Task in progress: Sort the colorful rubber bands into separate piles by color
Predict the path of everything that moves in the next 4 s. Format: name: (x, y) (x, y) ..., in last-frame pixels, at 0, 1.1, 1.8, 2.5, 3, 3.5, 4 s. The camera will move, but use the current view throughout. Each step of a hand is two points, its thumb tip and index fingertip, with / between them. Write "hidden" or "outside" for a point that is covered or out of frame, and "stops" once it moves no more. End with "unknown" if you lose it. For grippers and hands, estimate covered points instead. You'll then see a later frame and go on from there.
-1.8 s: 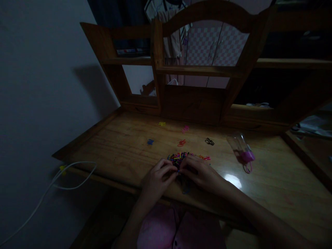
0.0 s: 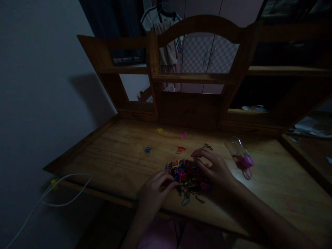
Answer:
blue rubber band: (192, 158) (149, 149) hidden hidden hidden hidden hidden
yellow rubber band: hidden hidden hidden hidden hidden (179, 177) (189, 158)
left hand: (178, 183)/(174, 184) (177, 186)/(178, 185) (177, 186)/(180, 185) (175, 184)/(176, 185) (176, 184)/(177, 185) (177, 184)/(177, 174) (175, 182)/(178, 175)
right hand: (197, 161)/(193, 160) (154, 149)/(153, 149) (192, 153)/(189, 154) (195, 169)/(193, 169) (194, 166)/(193, 167) (184, 179)/(180, 178) (193, 158)/(190, 156)

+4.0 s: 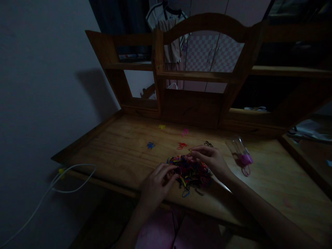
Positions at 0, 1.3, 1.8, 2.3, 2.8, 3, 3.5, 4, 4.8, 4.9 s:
left hand: (176, 175)/(178, 169) (175, 175)/(176, 173) (176, 177)/(177, 165) (177, 178)/(178, 165) (171, 174)/(170, 177) (171, 174)/(175, 174) (171, 176)/(178, 169) stops
right hand: (194, 153)/(191, 151) (182, 123)/(180, 120) (187, 167)/(181, 161) (196, 159)/(191, 157) (204, 162)/(204, 162) (208, 177)/(205, 173) (205, 182)/(202, 177) (202, 183)/(201, 180) (202, 177)/(201, 176) (203, 175)/(201, 175)

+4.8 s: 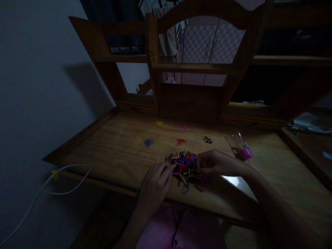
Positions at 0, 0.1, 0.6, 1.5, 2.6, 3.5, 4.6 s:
right hand: (202, 173)/(200, 173) (202, 171)/(200, 171) (200, 164)/(200, 168) (199, 163)/(199, 163) (198, 163)/(203, 163) (199, 159)/(197, 161) (197, 162)/(200, 164)

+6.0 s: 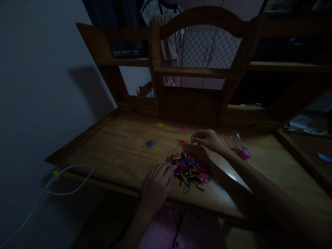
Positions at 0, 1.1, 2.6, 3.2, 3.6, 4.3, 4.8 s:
right hand: (193, 139)/(192, 140) (211, 148)/(208, 149) (209, 153)/(206, 151) (205, 172)/(200, 158) (205, 170)/(199, 157) (206, 168)/(202, 163) (207, 165)/(203, 164)

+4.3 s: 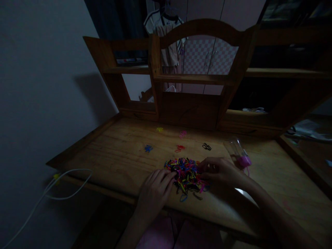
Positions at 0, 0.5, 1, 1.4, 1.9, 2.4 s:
right hand: (204, 175)/(200, 170) (205, 172)/(201, 170) (205, 168)/(201, 167) (211, 174)/(208, 171) (211, 180)/(209, 174) (208, 180)/(208, 178)

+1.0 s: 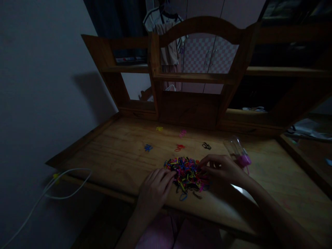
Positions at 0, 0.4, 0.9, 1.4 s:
right hand: (205, 167)/(201, 167) (211, 173)/(208, 170) (210, 179)/(209, 173) (208, 179)/(208, 177)

